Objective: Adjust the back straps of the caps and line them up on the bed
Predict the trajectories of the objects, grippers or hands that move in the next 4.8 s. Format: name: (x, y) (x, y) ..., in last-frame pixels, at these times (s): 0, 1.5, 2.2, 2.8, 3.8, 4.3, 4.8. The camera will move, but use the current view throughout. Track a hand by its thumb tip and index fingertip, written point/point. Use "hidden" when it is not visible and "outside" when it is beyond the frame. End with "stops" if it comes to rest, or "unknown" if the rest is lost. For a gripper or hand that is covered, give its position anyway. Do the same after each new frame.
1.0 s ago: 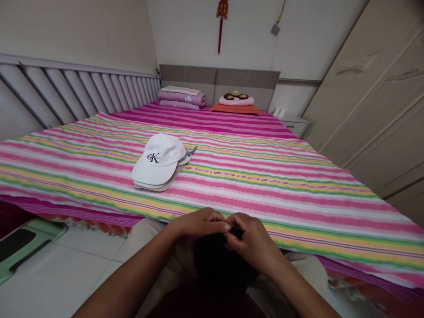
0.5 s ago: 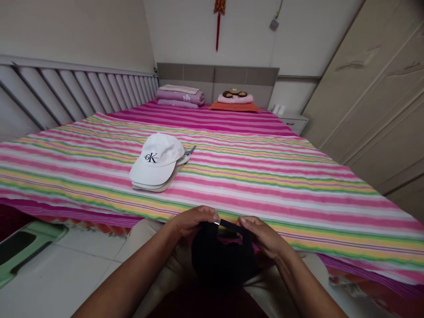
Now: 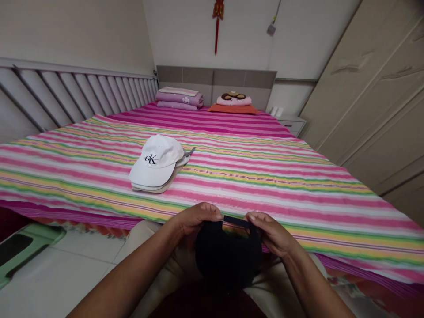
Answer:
dark navy baseball cap: (228, 255) (240, 228) (252, 231) (248, 222) (249, 208) (250, 212) (266, 214)
left hand: (221, 216)/(219, 221) (206, 195)/(214, 195) (211, 212)/(217, 212) (218, 192)/(228, 192) (215, 182)/(231, 180) unknown
right hand: (248, 216)/(248, 227) (298, 199)/(263, 200) (304, 200)/(276, 198) (288, 218)/(270, 216) (271, 238)/(265, 228) (275, 239)/(267, 231) (301, 241)/(287, 232)

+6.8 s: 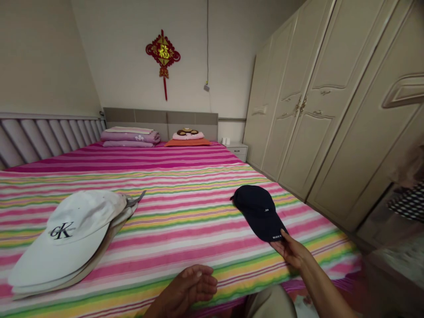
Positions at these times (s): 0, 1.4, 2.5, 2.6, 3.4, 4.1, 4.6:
dark navy baseball cap: (258, 210) (255, 218) stops
white CK baseball cap: (71, 233) (63, 236) (133, 236) (153, 254) outside outside outside
left hand: (199, 270)/(209, 271) (20, 297)/(28, 295) (127, 303)/(126, 271) outside/(146, 294) (106, 316)/(121, 305) (121, 302)/(129, 292) (127, 310)/(139, 296)

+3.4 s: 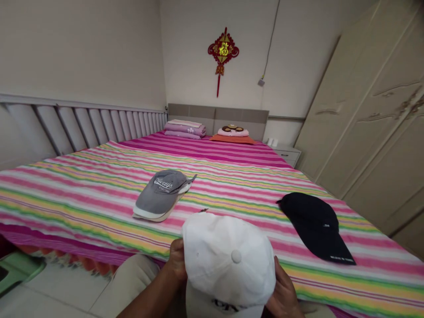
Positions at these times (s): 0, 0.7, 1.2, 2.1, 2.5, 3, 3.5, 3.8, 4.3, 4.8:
white CK baseball cap: (229, 266) (226, 287) (223, 298) (227, 308) (233, 309) (236, 308) (229, 303) (227, 303) stops
left hand: (191, 243)/(197, 242) (202, 238)/(205, 236) (208, 244)/(212, 241) (219, 257)/(219, 240) (222, 253)/(223, 239) (222, 252)/(223, 241) (221, 249)/(222, 239) (220, 250)/(220, 240) (220, 254)/(219, 240) (223, 257)/(222, 240)
right hand: (272, 257)/(256, 256) (267, 277)/(256, 268) (273, 277)/(264, 280) (277, 264)/(274, 269) (277, 257)/(274, 267) (253, 245)/(259, 262) (240, 247)/(248, 265) (239, 246)/(246, 264) (233, 246)/(241, 264) (232, 248)/(241, 263)

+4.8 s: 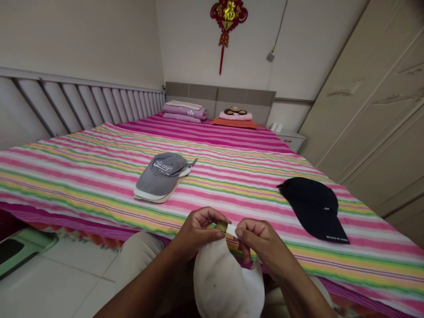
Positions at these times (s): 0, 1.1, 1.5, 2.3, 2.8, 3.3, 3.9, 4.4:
white CK baseball cap: (227, 280) (228, 280) (227, 281) (230, 284) (232, 285) (231, 281) (229, 278) (235, 272)
left hand: (224, 236)/(224, 221) (226, 236)/(225, 221) (223, 239)/(223, 223) (227, 243)/(225, 228) (231, 243)/(227, 228) (218, 210)/(232, 218) (222, 230)/(223, 231) (222, 223)/(221, 226)
right hand: (235, 228)/(243, 242) (236, 225)/(239, 237) (236, 226)/(238, 238) (235, 233)/(240, 242) (233, 231)/(240, 241) (237, 233)/(241, 240) (243, 228)/(240, 248) (254, 227)/(259, 238)

